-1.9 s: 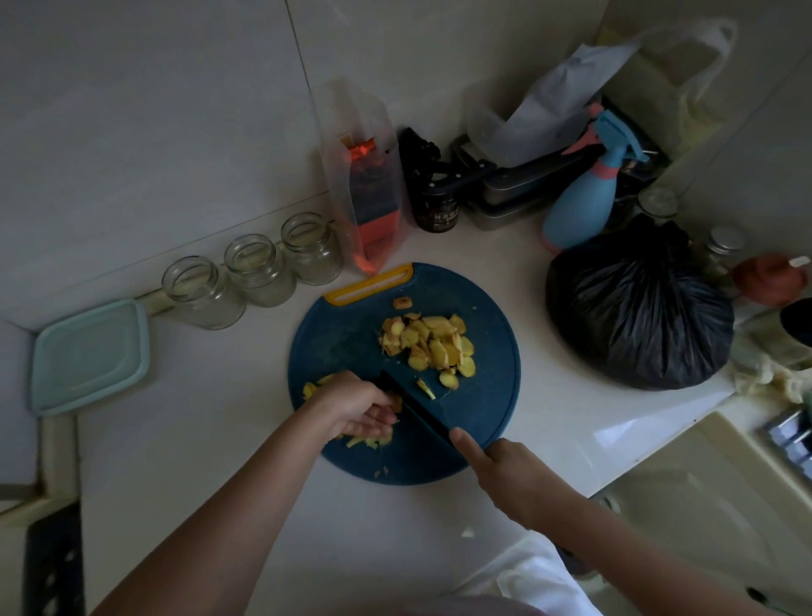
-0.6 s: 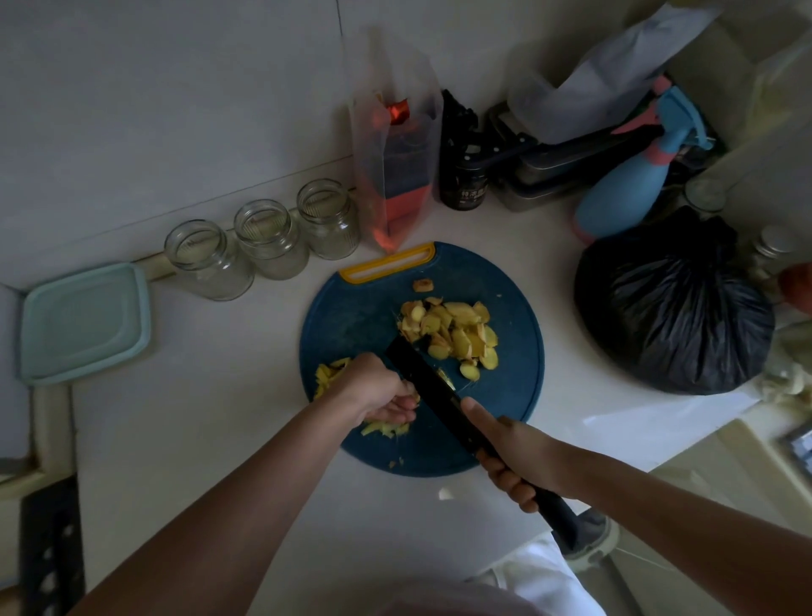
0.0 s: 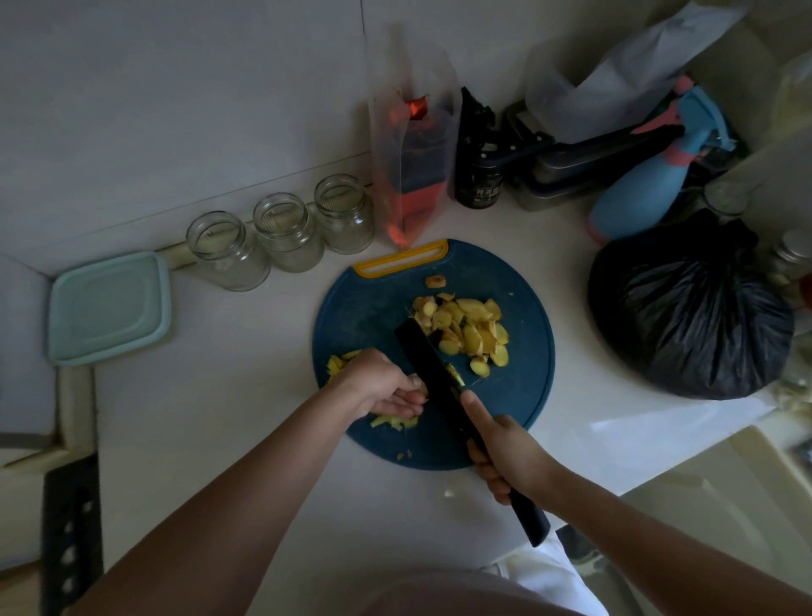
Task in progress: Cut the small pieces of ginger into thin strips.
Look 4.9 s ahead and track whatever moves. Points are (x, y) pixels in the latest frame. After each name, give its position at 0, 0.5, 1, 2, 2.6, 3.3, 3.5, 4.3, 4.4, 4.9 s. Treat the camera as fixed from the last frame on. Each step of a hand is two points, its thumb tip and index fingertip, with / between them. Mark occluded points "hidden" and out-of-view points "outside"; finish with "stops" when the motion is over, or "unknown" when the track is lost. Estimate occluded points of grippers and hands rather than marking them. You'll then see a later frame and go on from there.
black kitchen knife: (462, 418) (461, 427) (454, 419) (450, 421) (453, 416) (435, 394) (436, 394) (428, 403) (420, 392) (408, 386)
left hand: (417, 386)/(415, 391) (416, 391)/(418, 395) (407, 395)/(416, 397) (408, 393)/(420, 396) (412, 395)/(419, 397) (410, 392)/(422, 390) (409, 391)/(421, 387) (398, 302)/(412, 306) (393, 292)/(409, 295) (385, 283)/(400, 289)
right hand: (457, 391)/(483, 451) (459, 399)/(484, 464) (456, 406)/(480, 461) (450, 412)/(475, 470) (446, 397)/(477, 457) (431, 375)/(455, 431) (433, 376)/(452, 427) (436, 390)/(429, 416) (417, 382)/(426, 421) (407, 368)/(427, 414)

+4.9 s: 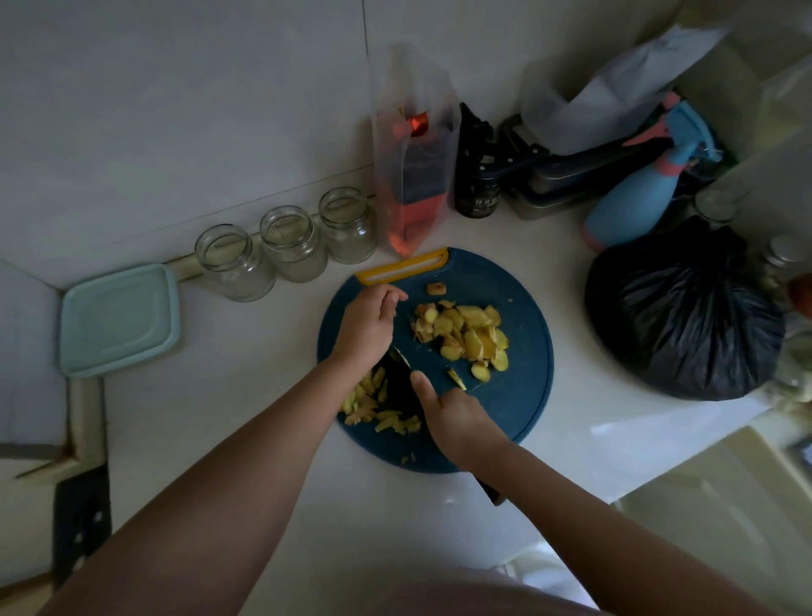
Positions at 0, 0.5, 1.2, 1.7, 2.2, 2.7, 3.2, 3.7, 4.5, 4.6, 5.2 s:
black kitchen knife: (414, 391) (412, 378) (491, 389) (514, 401) (506, 404) (508, 399) (534, 391) (534, 392) (464, 410) (464, 417) (483, 410)
thin ginger strip: (457, 378) (457, 378) (457, 378) (457, 378) (457, 378) (457, 378) (460, 383) (457, 390) (450, 405) (450, 405) hidden
left hand: (389, 291)/(403, 297) (371, 321)/(362, 293) (436, 385)/(405, 335) (409, 398)/(416, 378) (435, 356)/(416, 351) (425, 380)/(421, 375) (457, 383)/(431, 353) (428, 403)/(420, 408) (349, 302)/(354, 320) (393, 326)/(386, 335) (370, 327)/(376, 328)
right hand: (412, 374)/(433, 418) (435, 372)/(438, 364) (488, 358)/(510, 423) (509, 369)/(531, 436) (503, 377)/(520, 444) (506, 370)/(524, 439) (534, 362)/(553, 428) (534, 365)/(547, 434) (473, 423)/(513, 459) (459, 441)/(488, 446) (488, 420)/(528, 451)

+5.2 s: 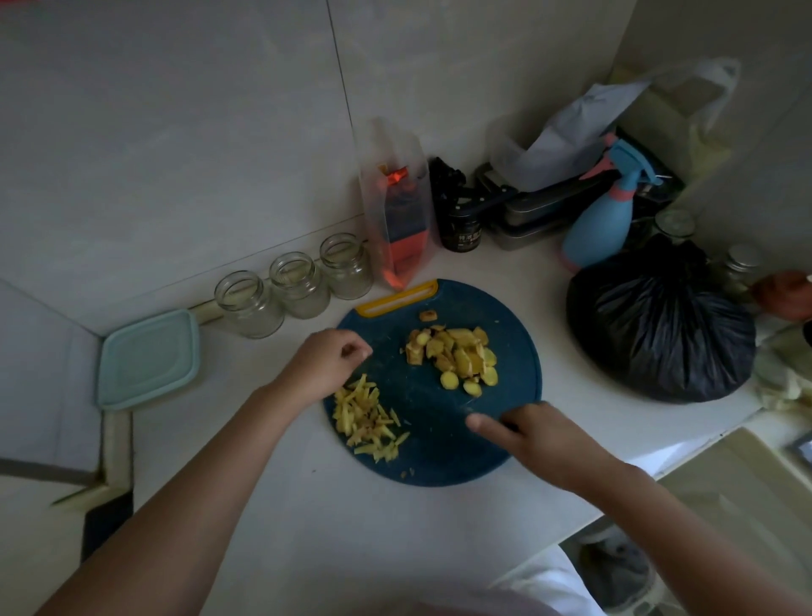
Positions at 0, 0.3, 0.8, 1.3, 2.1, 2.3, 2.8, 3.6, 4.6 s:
black kitchen knife: (467, 414) (533, 358) (518, 351) (519, 348) (523, 350) (524, 350) (525, 364) (490, 423) (480, 419)
small stack of ginger slices: (462, 337) (462, 337) (463, 330) (470, 325) (489, 336) (487, 340) (465, 342) (433, 389) (434, 394)
left hand: (366, 350)/(372, 351) (420, 360)/(403, 333) (472, 341)/(460, 323) (467, 322)/(466, 317) (465, 340)/(488, 346) (475, 345)/(492, 343) (455, 347)/(453, 348) (435, 395)/(424, 370) (442, 394)/(426, 383)
right hand: (469, 420)/(513, 452) (527, 342)/(538, 397) (516, 338)/(525, 391) (517, 338)/(525, 390) (521, 339)/(528, 392) (522, 340)/(530, 392) (523, 345)/(536, 398) (489, 407)/(512, 465) (478, 410)/(498, 467)

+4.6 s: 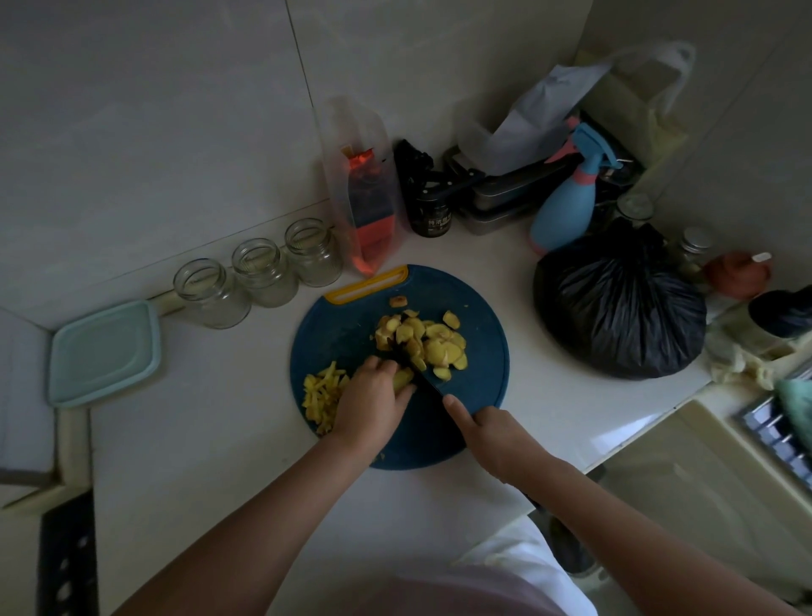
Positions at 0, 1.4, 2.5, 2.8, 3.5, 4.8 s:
black kitchen knife: (448, 401) (441, 369) (437, 399) (433, 411) (428, 398) (409, 394)
small stack of ginger slices: (402, 378) (395, 387) (396, 387) (396, 391) stops
left hand: (412, 379)/(396, 368) (398, 403)/(388, 392) (395, 402)/(389, 396) (393, 405)/(389, 396) (396, 400)/(394, 396) (392, 397)/(389, 404)
right hand: (445, 393)/(466, 447) (447, 365)/(478, 394) (444, 396)/(482, 443) (440, 405)/(482, 452) (426, 387)/(463, 442) (413, 388)/(446, 430)

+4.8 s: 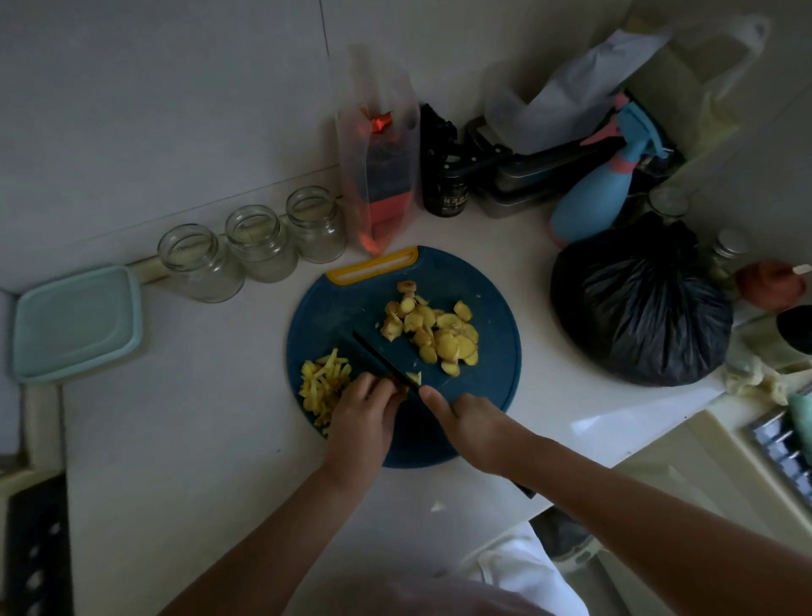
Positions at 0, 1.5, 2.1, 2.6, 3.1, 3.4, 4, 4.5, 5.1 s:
black kitchen knife: (419, 391) (410, 404) (394, 388) (425, 399) (423, 412) (412, 401) (415, 391) (423, 409) (393, 385)
left hand: (399, 392)/(393, 397) (390, 410)/(387, 399) (390, 407)/(388, 400) (394, 404)/(388, 401) (394, 402)/(389, 406) (395, 401)/(390, 402) (388, 400)/(386, 403) stops
right hand: (423, 385)/(457, 433) (411, 409)/(447, 460) (390, 380)/(397, 397) (421, 383)/(444, 440) (425, 410)/(461, 461) (431, 392)/(443, 435) (408, 368)/(437, 420) (423, 396)/(458, 448) (396, 376)/(415, 416)

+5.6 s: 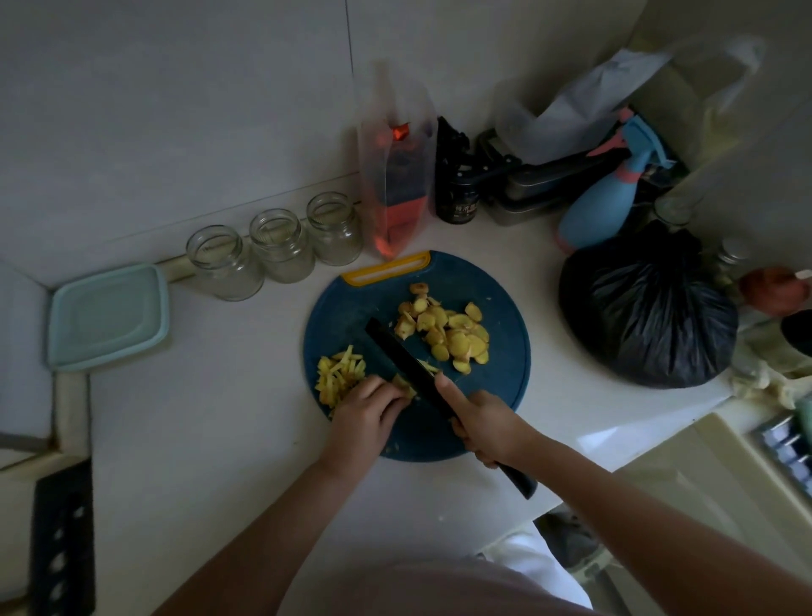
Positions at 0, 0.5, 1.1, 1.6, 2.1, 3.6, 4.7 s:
black kitchen knife: (436, 396) (436, 402) (416, 380) (434, 402) (429, 402) (424, 406) (411, 391)
left hand: (406, 396)/(405, 395) (405, 397)/(403, 397) (403, 394)/(403, 396) (405, 394)/(402, 399) (403, 395)/(402, 401) (390, 391)/(390, 394) (388, 388)/(389, 395)
right hand: (433, 376)/(464, 428) (432, 383)/(463, 436) (411, 357)/(426, 405) (428, 379)/(460, 432) (424, 382)/(453, 434) (423, 393)/(449, 443) (409, 366)/(414, 419)

